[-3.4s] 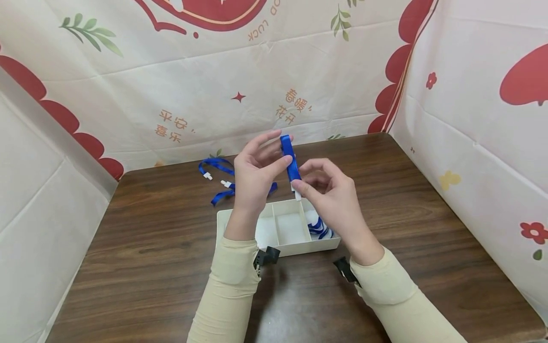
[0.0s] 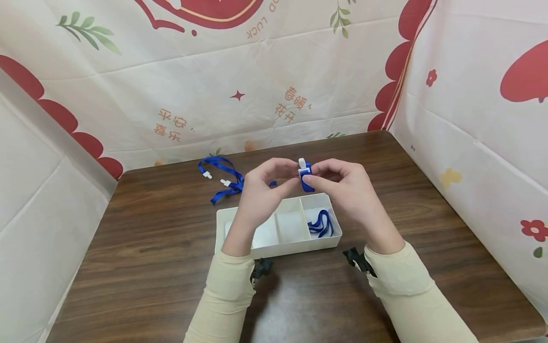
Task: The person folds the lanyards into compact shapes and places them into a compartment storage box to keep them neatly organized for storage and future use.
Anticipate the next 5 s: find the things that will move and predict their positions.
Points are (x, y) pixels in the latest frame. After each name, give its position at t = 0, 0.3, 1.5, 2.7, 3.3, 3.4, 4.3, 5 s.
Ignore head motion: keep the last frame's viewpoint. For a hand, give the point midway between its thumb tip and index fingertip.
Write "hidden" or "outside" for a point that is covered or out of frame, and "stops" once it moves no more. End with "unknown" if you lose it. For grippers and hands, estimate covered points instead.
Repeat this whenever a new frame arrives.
blue lanyard with white clip: (306, 176) (301, 178) (295, 208) (297, 220) (295, 220) (295, 220) (292, 226) (293, 220)
left hand: (306, 173) (269, 187) (253, 224) (253, 225) unknown
right hand: (315, 177) (313, 183) (308, 218) (308, 226) (303, 228) (304, 226) (303, 228) (302, 223)

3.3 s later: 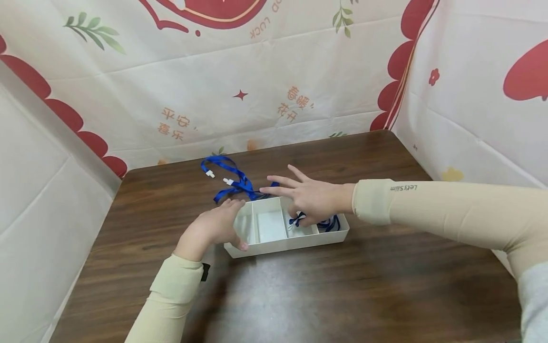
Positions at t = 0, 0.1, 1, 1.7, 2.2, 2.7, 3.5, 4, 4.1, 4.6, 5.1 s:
blue lanyard with white clip: (253, 192) (253, 192) (253, 192) (253, 192) (253, 192) (253, 192) (253, 192) (260, 194) (264, 193) (271, 190) (295, 184)
right hand: (305, 226) (306, 225) (305, 227) (304, 222) (303, 210) (300, 190) (291, 181) (295, 194) (299, 193) (310, 188) (330, 168)

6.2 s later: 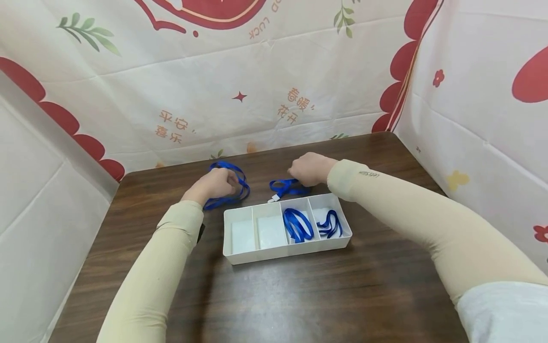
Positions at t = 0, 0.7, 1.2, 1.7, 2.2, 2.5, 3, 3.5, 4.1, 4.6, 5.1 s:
blue lanyard with white clip: (288, 187) (281, 178) (275, 158) (284, 127) (277, 136) (271, 140) (273, 142) (288, 143) (287, 135) (286, 143) (287, 144)
blue lanyard with white clip: (235, 181) (214, 175) stops
left hand: (245, 186) (280, 172) (282, 160) (289, 161) (290, 124) (283, 120) (283, 114) (298, 119) (298, 125) (304, 130) (303, 130)
right hand: (308, 179) (292, 167) (288, 138) (292, 100) (276, 109) (273, 105) (277, 104) (282, 106) (283, 99) (284, 104) (287, 117)

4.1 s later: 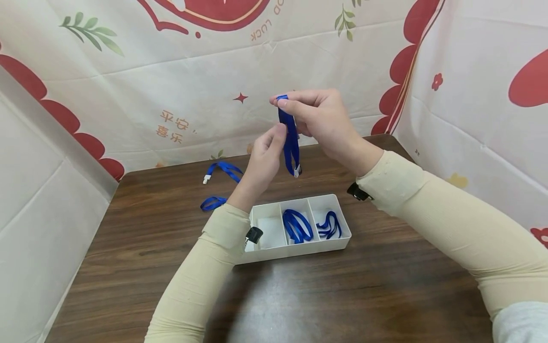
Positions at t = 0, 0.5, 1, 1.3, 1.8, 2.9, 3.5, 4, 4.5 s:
blue lanyard with white clip: (289, 136) (289, 144) (289, 145) (289, 144) (286, 147) (277, 141) (275, 141) (276, 141) (274, 137)
left hand: (299, 126) (305, 132) (305, 132) (305, 131) (304, 130) (295, 128) (294, 126) (292, 125) (289, 120)
right hand: (286, 101) (287, 106) (289, 118) (289, 120) (288, 118) (301, 131) (290, 178) (294, 181) (304, 162)

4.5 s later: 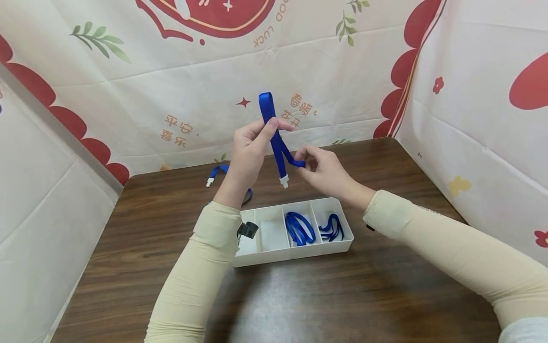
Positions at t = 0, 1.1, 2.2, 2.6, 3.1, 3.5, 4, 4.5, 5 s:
blue lanyard with white clip: (277, 140) (269, 132) (274, 128) (275, 125) (273, 128) (271, 130) (272, 132) (272, 133) (269, 142)
left hand: (291, 123) (266, 111) (285, 109) (287, 107) (283, 107) (280, 108) (280, 109) (280, 109) (270, 94)
right hand: (306, 164) (322, 173) (300, 162) (293, 170) (293, 177) (296, 173) (294, 169) (297, 182) (298, 189)

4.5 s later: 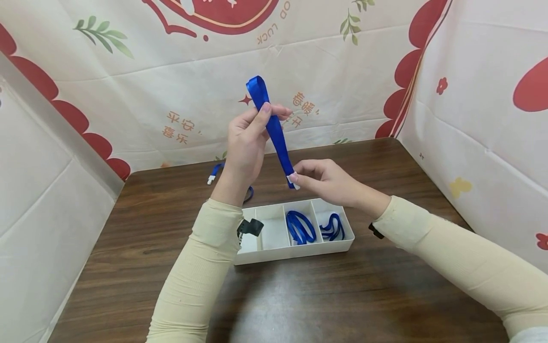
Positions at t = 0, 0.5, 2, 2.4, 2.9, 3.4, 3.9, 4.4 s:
blue lanyard with white clip: (275, 131) (272, 140) (285, 136) (288, 131) (290, 129) (299, 134) (300, 140) (317, 155)
left hand: (283, 107) (274, 92) (283, 95) (286, 97) (293, 100) (306, 122) (303, 129) (326, 145)
right hand: (299, 181) (300, 188) (310, 180) (314, 175) (319, 174) (325, 166) (325, 166) (336, 141)

